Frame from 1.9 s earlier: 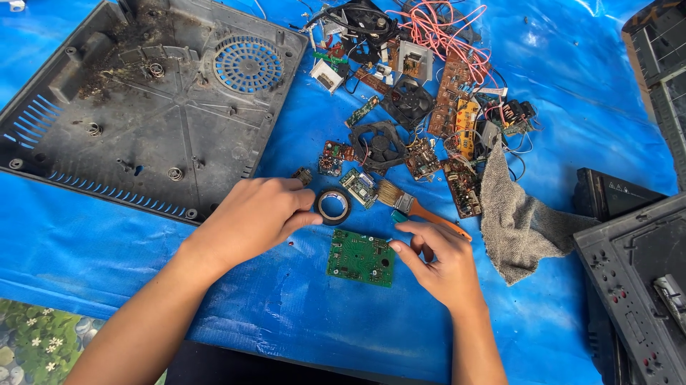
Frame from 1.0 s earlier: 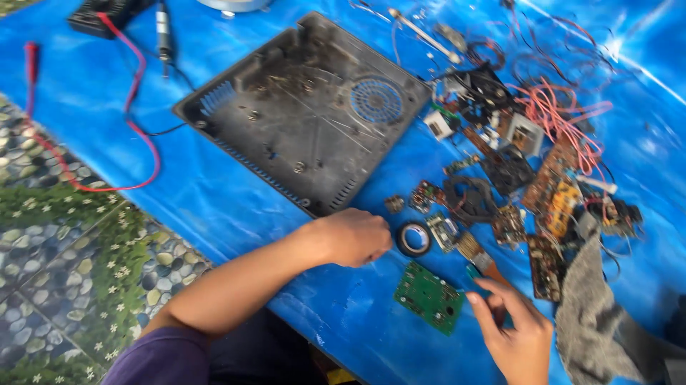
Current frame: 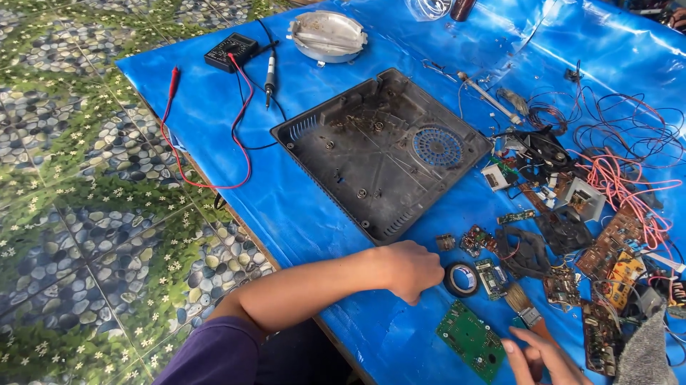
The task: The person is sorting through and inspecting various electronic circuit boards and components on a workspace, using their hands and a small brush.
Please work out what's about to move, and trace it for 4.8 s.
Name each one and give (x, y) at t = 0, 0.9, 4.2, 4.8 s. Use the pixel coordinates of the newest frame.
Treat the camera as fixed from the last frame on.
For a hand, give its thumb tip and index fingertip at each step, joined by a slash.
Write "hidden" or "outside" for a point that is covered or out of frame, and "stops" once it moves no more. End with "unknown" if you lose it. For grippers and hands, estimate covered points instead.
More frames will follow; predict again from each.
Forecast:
left hand: (410, 299)/(416, 284) (465, 309)/(470, 302) (503, 337)/(504, 333) (491, 324)/(503, 324)
right hand: (508, 347)/(518, 331) (490, 348)/(500, 332) (556, 360)/(565, 360) (497, 341)/(509, 337)

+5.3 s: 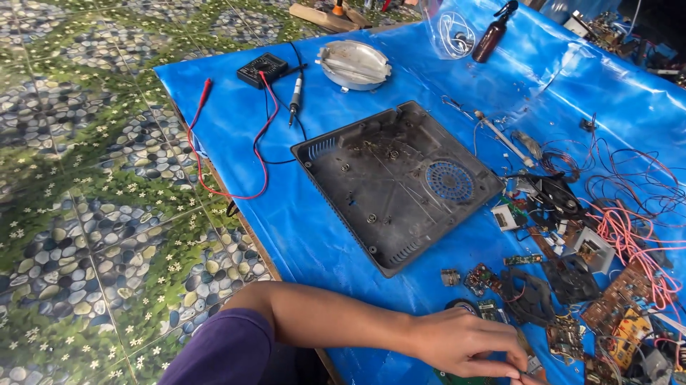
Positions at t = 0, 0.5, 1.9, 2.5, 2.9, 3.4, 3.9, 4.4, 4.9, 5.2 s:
left hand: (507, 371)/(515, 366) (502, 365)/(523, 356) outside outside outside outside outside outside outside outside

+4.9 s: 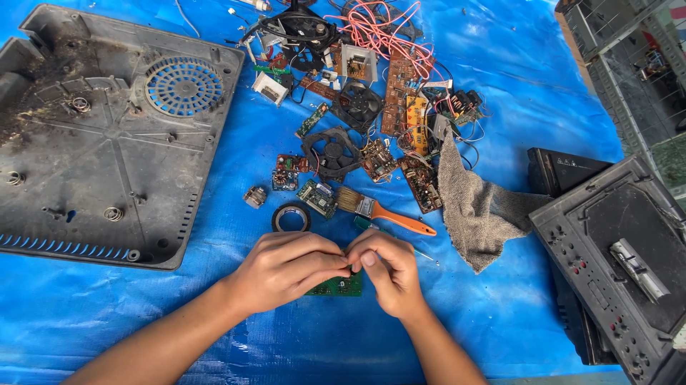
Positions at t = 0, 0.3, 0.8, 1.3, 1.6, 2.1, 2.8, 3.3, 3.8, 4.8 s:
left hand: (342, 271)/(342, 267) (340, 273)/(340, 268) (342, 278)/(334, 271) (336, 266)/(320, 264) (334, 267)/(314, 268) (302, 232)/(310, 211) (299, 246)/(282, 172) (312, 270)/(310, 199) (306, 249)/(304, 183) (267, 205)/(289, 177)
right hand: (362, 254)/(350, 263) (348, 267)/(345, 265) (343, 275)/(343, 272) (353, 264)/(354, 261) (359, 249)/(368, 244) (355, 269)/(351, 263) (332, 312)/(333, 308) (346, 173)/(390, 99) (347, 229)/(349, 218) (361, 227)/(351, 208)

